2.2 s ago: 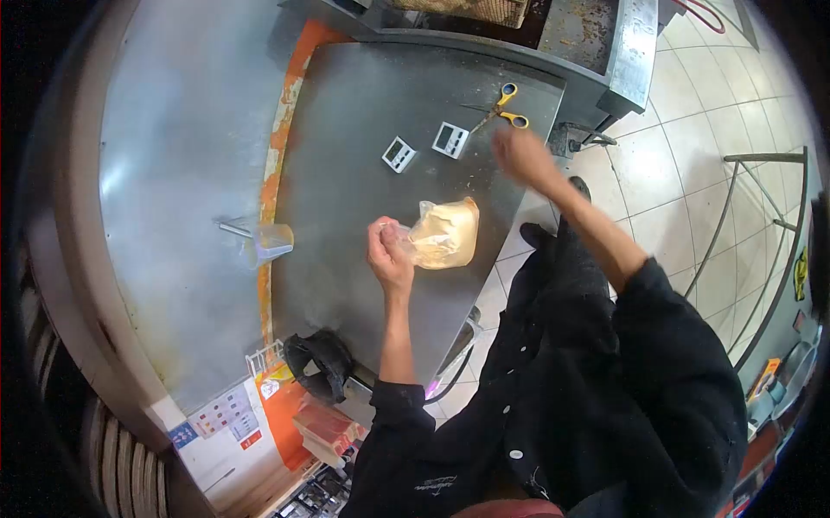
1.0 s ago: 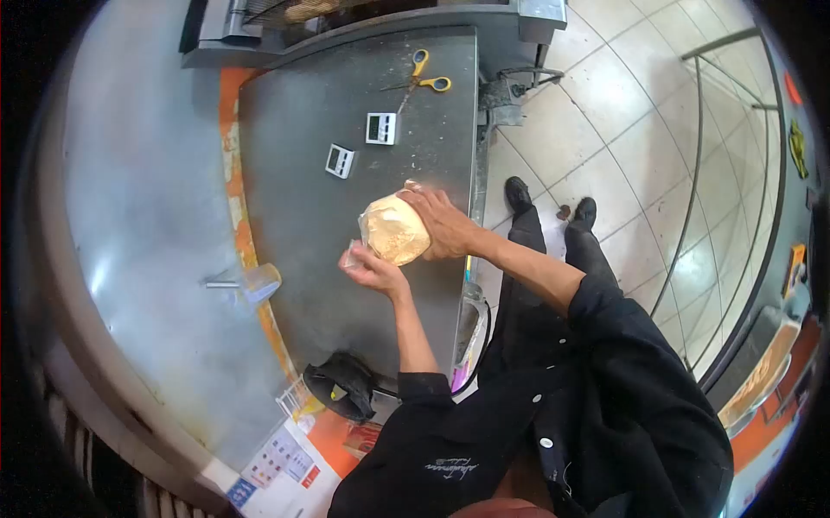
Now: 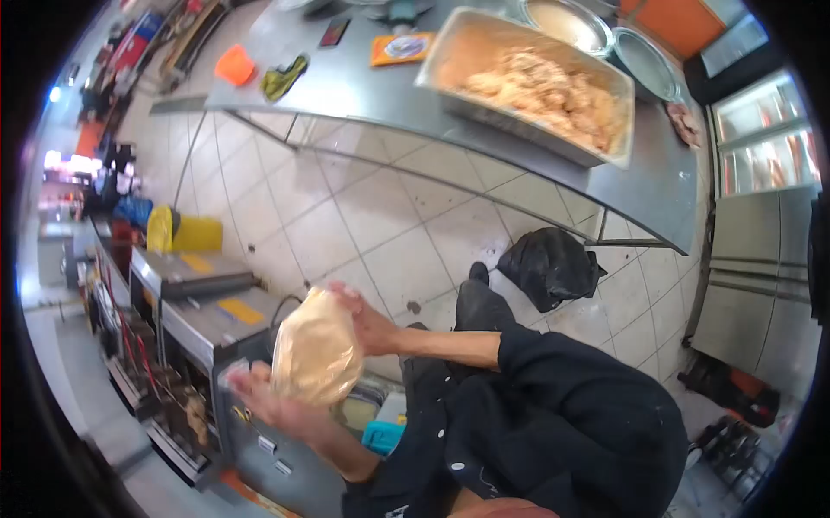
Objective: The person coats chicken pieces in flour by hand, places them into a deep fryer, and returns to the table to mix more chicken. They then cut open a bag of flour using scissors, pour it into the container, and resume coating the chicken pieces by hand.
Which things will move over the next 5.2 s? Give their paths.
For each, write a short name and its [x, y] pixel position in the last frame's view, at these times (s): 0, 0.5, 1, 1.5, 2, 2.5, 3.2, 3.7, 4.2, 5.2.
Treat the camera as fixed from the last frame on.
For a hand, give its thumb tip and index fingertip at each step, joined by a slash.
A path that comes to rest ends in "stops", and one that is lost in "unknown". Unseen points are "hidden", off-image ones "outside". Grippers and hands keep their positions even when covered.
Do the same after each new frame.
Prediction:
clear plastic flour bag: [315, 351] [594, 79] [613, 66] [620, 58] [574, 17] [526, 8] [627, 69] [631, 61] [601, 19] [551, 6]
left hand: [240, 380]/[253, 376] [529, 13]/[547, 25] [552, 51]/[548, 62] [569, 49]/[565, 59] [525, 18]/[521, 27] [478, 43]/[472, 50] [569, 85]/[566, 95] [575, 71]/[578, 79] [549, 42]/[553, 48] [506, 4]/[499, 9]
right hand: [338, 350]/[325, 293] [613, 97]/[634, 83] [622, 53]/[643, 48] [626, 38]/[647, 48] outside/[602, 7] outside [653, 31]/[659, 39] [656, 29]/[661, 35] outside outside

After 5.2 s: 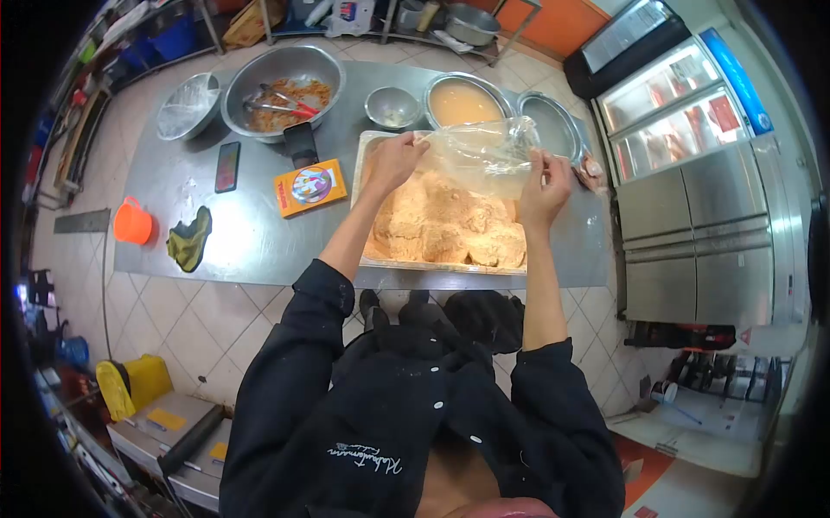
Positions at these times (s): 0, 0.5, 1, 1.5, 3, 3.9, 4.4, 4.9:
clear plastic flour bag: [482, 154] [512, 198] [543, 241] [594, 317] hidden hidden hidden hidden
left hand: [427, 144]/[416, 145] [483, 160]/[479, 151] [566, 230]/[582, 210] [552, 341]/[554, 338] [468, 349]/[465, 348] [286, 218]/[280, 202] [292, 209]/[284, 185] [291, 200]/[283, 183]
right hand: [538, 150]/[540, 149] [542, 210]/[546, 203] [536, 257]/[544, 247] [586, 342]/[590, 339] [516, 347]/[515, 350] [305, 212]/[305, 197] [301, 191]/[313, 190] [309, 192]/[313, 193]

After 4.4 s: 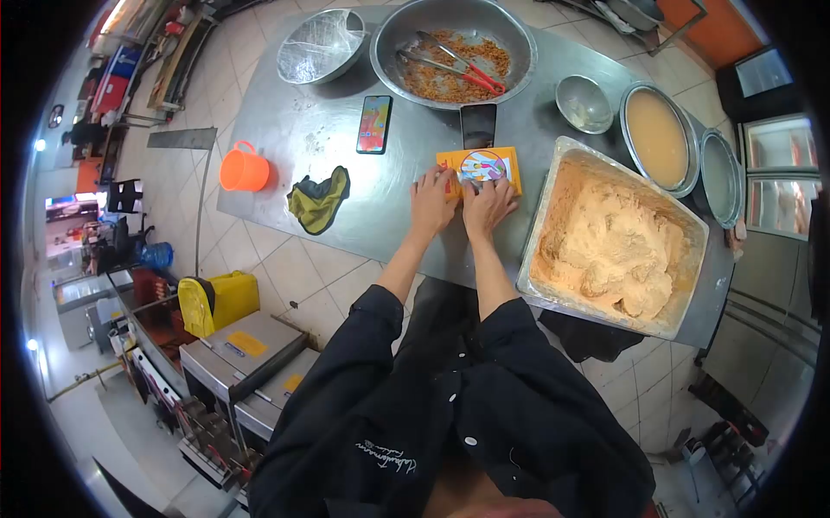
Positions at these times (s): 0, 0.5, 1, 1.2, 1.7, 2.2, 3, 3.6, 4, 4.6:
clear disposable plastic glove: hidden hidden [481, 225] [477, 224] [467, 220] [472, 216] [468, 216] [431, 246] [443, 205] [518, 299]
clear disposable plastic glove: hidden hidden hidden hidden hidden hidden [464, 181] [422, 218] [402, 235] [456, 323]
left hand: [456, 197]/[450, 168] [457, 188]/[449, 165] [451, 181]/[447, 162] [452, 182]/[447, 163] [459, 192]/[448, 165] [454, 187]/[449, 164] [467, 187]/[451, 154] [417, 221]/[432, 217] [395, 206]/[417, 211] [497, 289]/[496, 276]
right hand: [470, 179]/[483, 181] [478, 181]/[482, 183] [481, 184]/[485, 184] [481, 189]/[484, 191] [475, 181]/[485, 187] [482, 187]/[487, 191] [470, 189]/[473, 194] [455, 227]/[462, 239] [471, 225]/[471, 222] [562, 314]/[570, 307]

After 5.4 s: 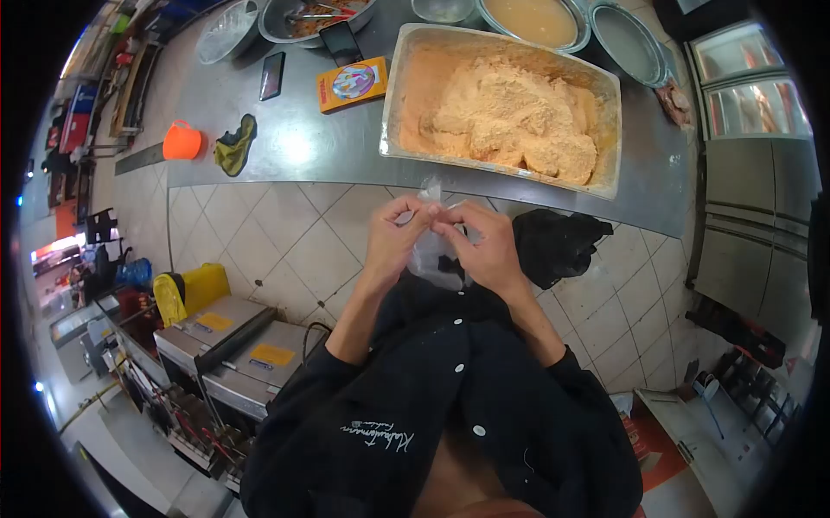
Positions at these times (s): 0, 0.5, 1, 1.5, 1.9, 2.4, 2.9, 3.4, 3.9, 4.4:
clear disposable plastic glove: [437, 246] [440, 235] [455, 226] [530, 165] [506, 113] [405, 121] [503, 84] [544, 91] [496, 78] [453, 95]
clear disposable plastic glove: hidden hidden hidden [395, 280] [518, 203] [506, 190] [496, 179] [537, 166] [480, 146] [429, 166]
left hand: [436, 207]/[433, 215] [447, 212]/[434, 218] [433, 191]/[420, 188] [473, 226]/[430, 222] [515, 194]/[504, 171] [459, 67]/[437, 69] [512, 166]/[502, 135] [520, 148]/[528, 139] [484, 134]/[480, 126] [441, 147]/[439, 147]
right hand: [442, 225]/[446, 218] [447, 219]/[450, 209] [489, 199]/[482, 189] [558, 222]/[569, 198] [537, 201]/[534, 180] [450, 106]/[441, 101] [501, 80]/[501, 51] [570, 76]/[533, 54] [531, 59]/[480, 43] [466, 60]/[482, 46]

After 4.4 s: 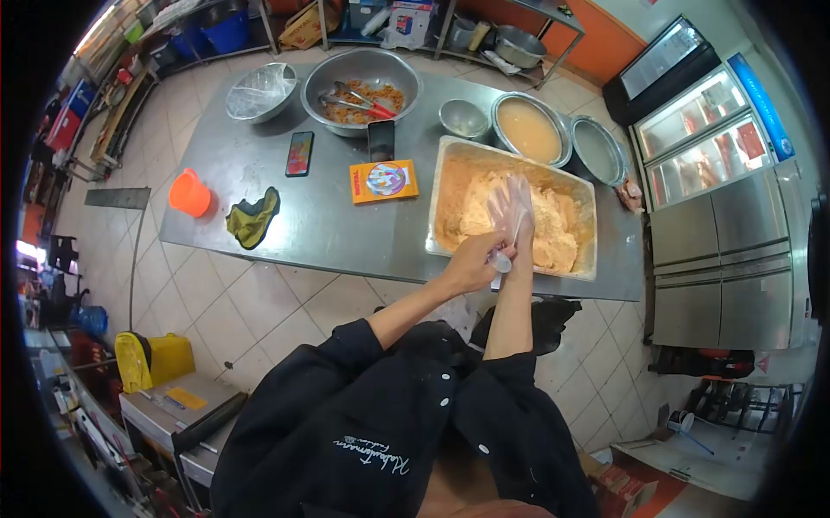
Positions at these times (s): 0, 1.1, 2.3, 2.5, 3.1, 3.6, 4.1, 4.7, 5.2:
clear disposable plastic glove: [499, 263] hidden [401, 230] [385, 249] [485, 255] [527, 231] [552, 225] [543, 261] [539, 278]
left hand: [512, 250]/[506, 249] [491, 262]/[501, 260] [367, 240]/[353, 205] [336, 241]/[319, 213] [406, 247]/[407, 232] [514, 243]/[510, 236] [531, 240]/[527, 227] [538, 248]/[530, 248] [526, 258]/[520, 267]
right hand: [519, 184]/[520, 170] [604, 331]/[446, 287] [401, 245]/[399, 243] [410, 231]/[406, 236] [501, 200]/[501, 206] [558, 189]/[556, 198] [586, 195]/[583, 206] [553, 261]/[552, 247] [535, 271]/[534, 258]

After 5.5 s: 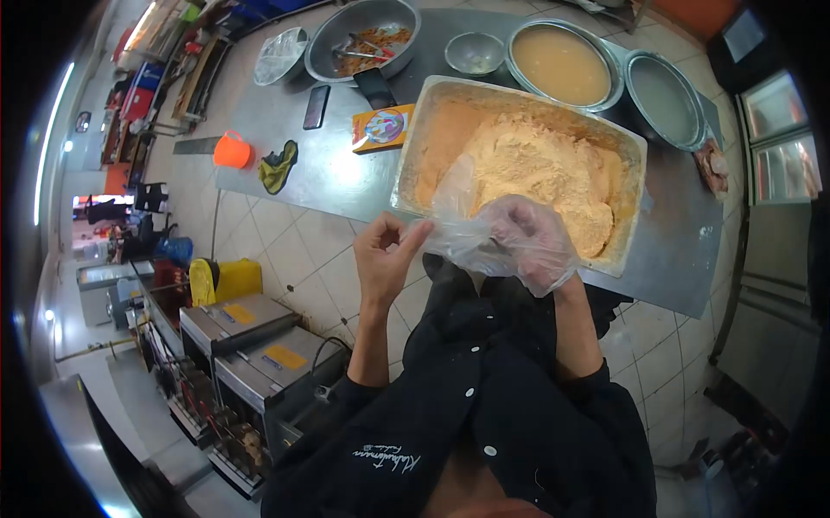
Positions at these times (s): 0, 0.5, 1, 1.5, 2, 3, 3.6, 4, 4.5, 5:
clear disposable plastic glove: [460, 227] [470, 208] [424, 175] [338, 180] [294, 207] [288, 187] hidden hidden hidden hidden
left hand: [426, 227]/[411, 237] [447, 252]/[437, 247] [430, 204]/[426, 178] [320, 187]/[335, 159] [271, 203]/[298, 180] [270, 176]/[294, 153] [255, 200]/[278, 182] [209, 221]/[222, 196] [265, 179]/[271, 157] [258, 169]/[278, 149]
right hand: [491, 221]/[492, 217] [500, 217]/[506, 213] [389, 245]/[380, 239] [376, 212]/[379, 202] [308, 225]/[310, 215] [288, 193]/[296, 191] [261, 219]/[259, 212] [247, 220]/[255, 215] [245, 201]/[244, 197] [246, 228]/[243, 225]

